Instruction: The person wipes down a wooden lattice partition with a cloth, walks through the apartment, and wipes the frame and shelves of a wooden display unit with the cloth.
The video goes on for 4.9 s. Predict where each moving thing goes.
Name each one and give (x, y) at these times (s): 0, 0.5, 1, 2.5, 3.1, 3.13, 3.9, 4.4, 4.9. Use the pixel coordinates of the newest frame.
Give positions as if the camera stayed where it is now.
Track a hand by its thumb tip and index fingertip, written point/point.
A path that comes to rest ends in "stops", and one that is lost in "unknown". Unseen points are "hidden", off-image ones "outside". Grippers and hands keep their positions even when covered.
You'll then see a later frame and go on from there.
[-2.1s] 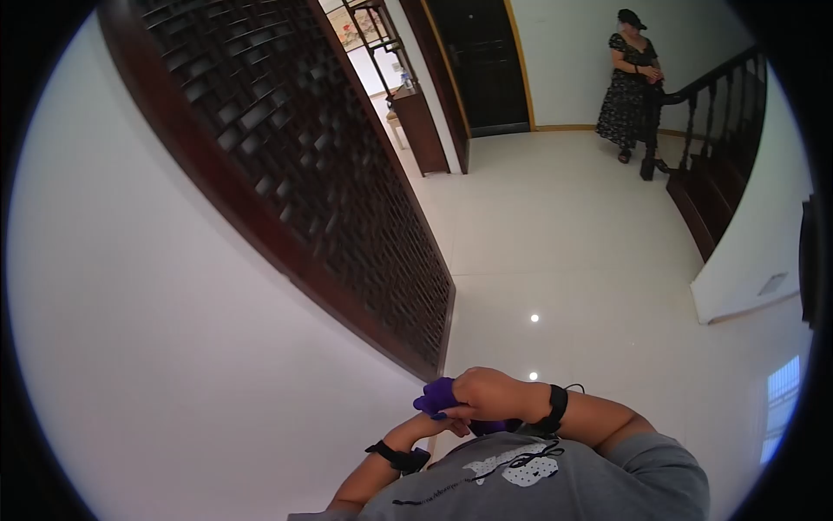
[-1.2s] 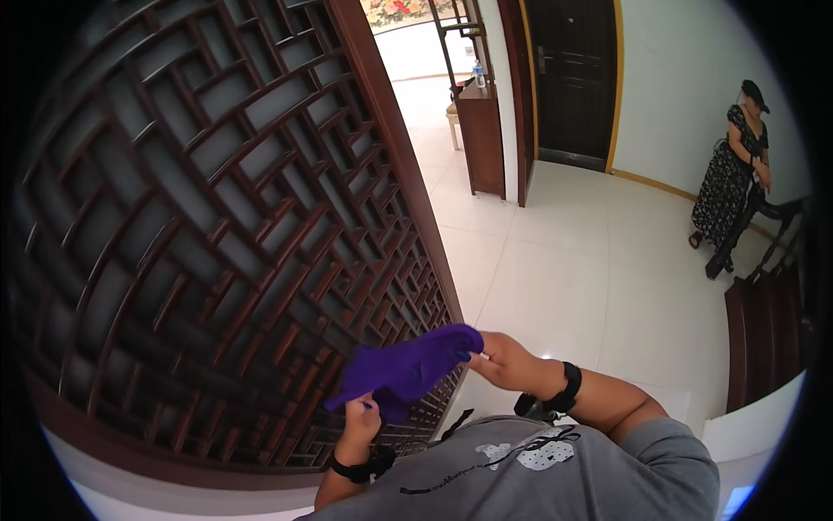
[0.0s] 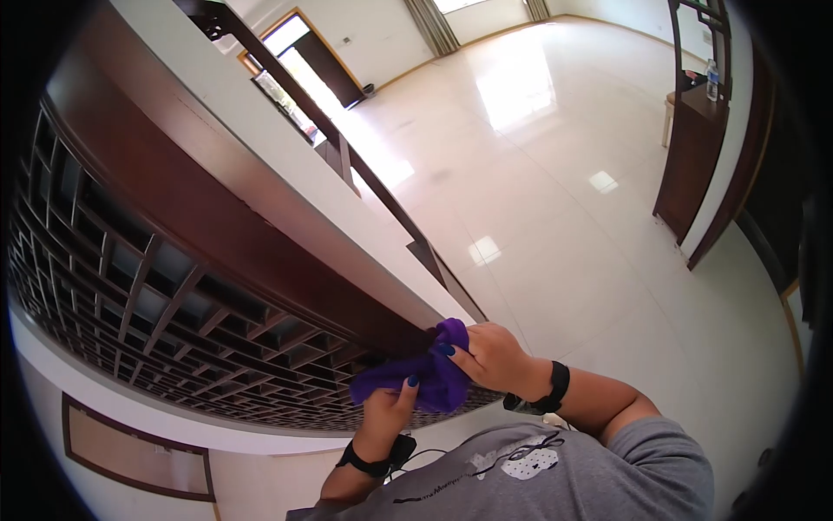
purple cloth: (424, 373) (446, 373) (424, 368) (385, 360) (428, 355) (427, 358) (369, 305) (378, 306) (350, 290)
left hand: (413, 378)/(413, 376) (447, 371)/(440, 359) (396, 369)/(387, 363) (352, 363)/(341, 367) (394, 367)/(393, 374) (393, 368)/(392, 376) (461, 355)/(455, 329) (433, 326)/(386, 295) (329, 323)/(342, 309)
right hand: (452, 352)/(448, 343) (475, 366)/(472, 358) (464, 339)/(453, 329) (417, 327)/(406, 324) (453, 326)/(433, 325) (452, 327)/(432, 326) (360, 299)/(351, 288) (367, 290)/(363, 276) (358, 278)/(346, 267)

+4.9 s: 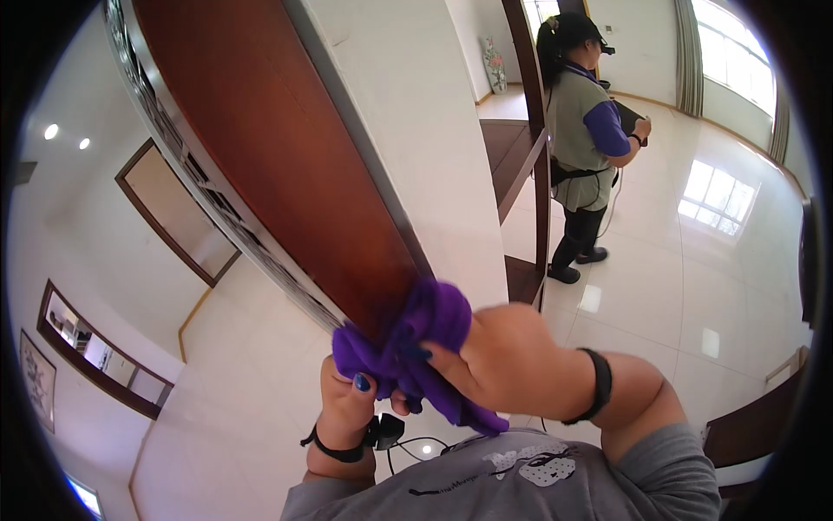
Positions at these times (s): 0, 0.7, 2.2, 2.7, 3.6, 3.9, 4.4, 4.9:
purple cloth: (410, 352) (414, 382) (389, 252) (389, 228) (432, 209) (394, 187) (350, 152) (387, 240)
left hand: (360, 375)/(395, 344) (387, 380)/(410, 376) (381, 240)/(386, 254) (382, 223)/(389, 240) (436, 265)/(439, 241) (397, 233)/(401, 218) (327, 164)/(352, 164) (382, 244)/(391, 251)
right hand: (423, 355)/(428, 325) (425, 381)/(429, 376) (393, 262)/(407, 259) (381, 223)/(409, 228) (436, 192)/(433, 190) (395, 176)/(399, 166) (363, 148)/(369, 144) (390, 238)/(419, 239)

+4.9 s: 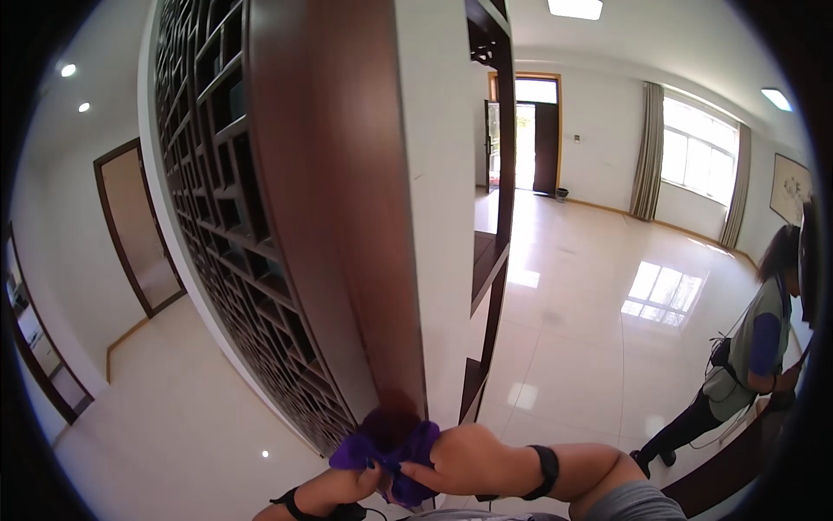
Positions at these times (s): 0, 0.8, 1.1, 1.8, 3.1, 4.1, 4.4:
purple cloth: (391, 458) (399, 482) (400, 481) (381, 452) (388, 454) (376, 452) (365, 438)
left hand: (381, 463)/(390, 463) (380, 486)/(391, 483) (391, 487)/(393, 477) (355, 446)/(361, 429) (346, 454)/(360, 429) (329, 463)/(352, 437) (309, 459)/(343, 430)
right hand: (405, 472)/(454, 472) (412, 494)/(444, 493) (419, 492)/(436, 497) (418, 445)/(437, 461) (423, 439)/(440, 423) (451, 433)/(436, 474) (463, 412)/(424, 454)

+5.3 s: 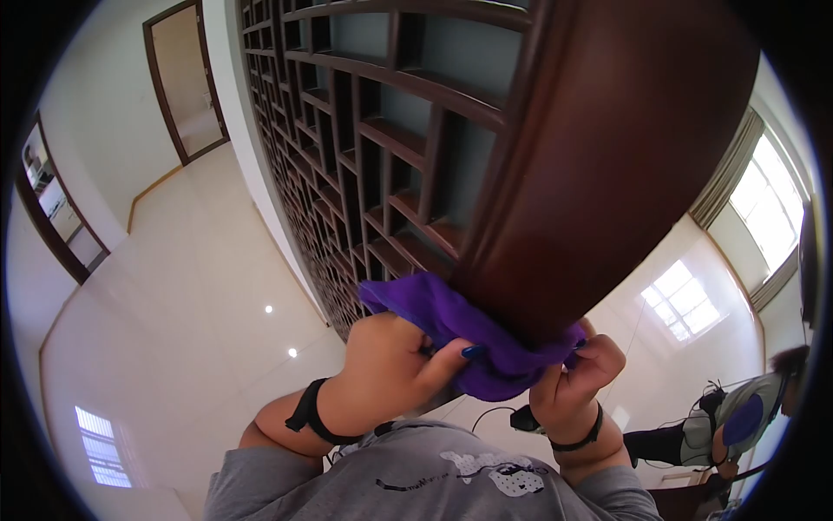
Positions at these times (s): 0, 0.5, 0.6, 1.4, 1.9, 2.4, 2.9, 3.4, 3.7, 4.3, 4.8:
purple cloth: (471, 341) (423, 347) (424, 346) (469, 338) (455, 347) (460, 334) (454, 375) (439, 375) (465, 352) (458, 385) (471, 383)
left hand: (470, 354)/(459, 329) (427, 359)/(418, 333) (419, 356)/(414, 334) (432, 293)/(453, 320) (425, 338)/(429, 356) (426, 347)/(439, 356) (444, 372)/(449, 359) (419, 366)/(426, 353) (438, 340)/(444, 348) (436, 364)/(434, 382) (436, 368)/(441, 367)
right hand: (548, 351)/(568, 351) (485, 366)/(498, 353) (485, 368)/(499, 355) (539, 340)/(544, 348) (530, 352)/(512, 363) (519, 316)/(500, 300) (491, 360)/(493, 366) (475, 369)/(476, 383) (505, 345)/(498, 354) (490, 379)/(491, 402) (519, 376)/(512, 410)

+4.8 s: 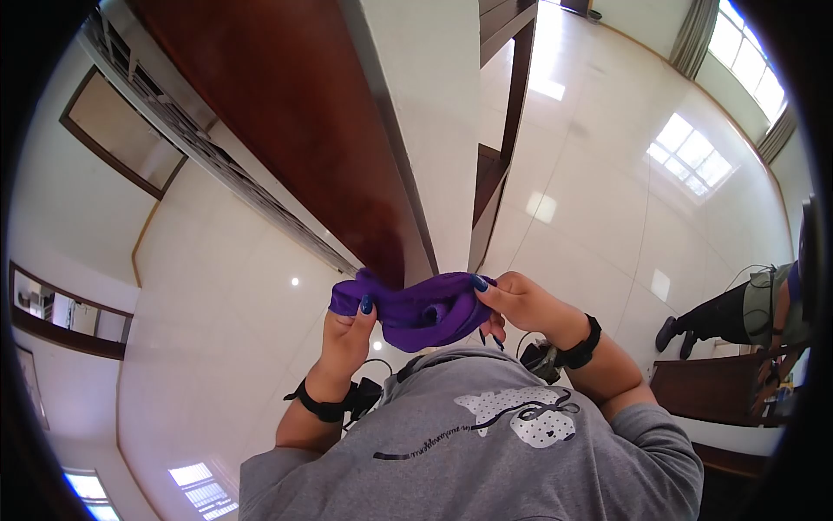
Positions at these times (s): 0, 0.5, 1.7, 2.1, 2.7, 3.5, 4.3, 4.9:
purple cloth: (416, 310) (412, 309) (403, 308) (391, 298) (408, 303) (438, 317) (412, 342) (351, 291)
left hand: (368, 304)/(375, 300) (363, 305)/(370, 303) (362, 306)/(368, 309) (349, 291)/(362, 288) (391, 297)/(391, 323) (451, 313)/(456, 298) (401, 341)/(413, 324) (366, 319)/(352, 295)
right hand: (476, 286)/(485, 329) (476, 279)/(486, 327) (468, 275)/(469, 319) (458, 270)/(462, 310) (439, 293)/(436, 317) (501, 326)/(494, 334) (469, 336)/(465, 347) (462, 291)/(446, 293)

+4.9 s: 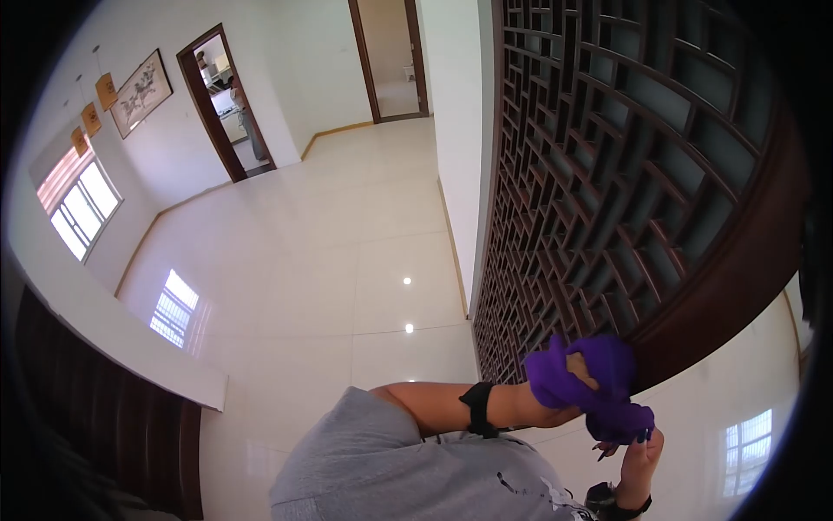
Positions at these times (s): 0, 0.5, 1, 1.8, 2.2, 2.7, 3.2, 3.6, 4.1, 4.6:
purple cloth: (592, 383) (696, 317) (703, 300) (699, 283) (666, 309) (710, 203) (692, 270) (684, 224) (735, 255) (785, 230)
left hand: (595, 407)/(612, 391) (707, 390)/(733, 336) (694, 336)/(730, 259) (729, 264)/(725, 230) (683, 289)/(681, 263) (737, 196)/(736, 176) (675, 312)/(696, 272) (731, 223)/(729, 139) unknown
right hand: (642, 432)/(620, 425) (735, 406)/(729, 377) (778, 347)/(752, 366) (770, 185)/(763, 159) (719, 328)/(739, 243) unknown

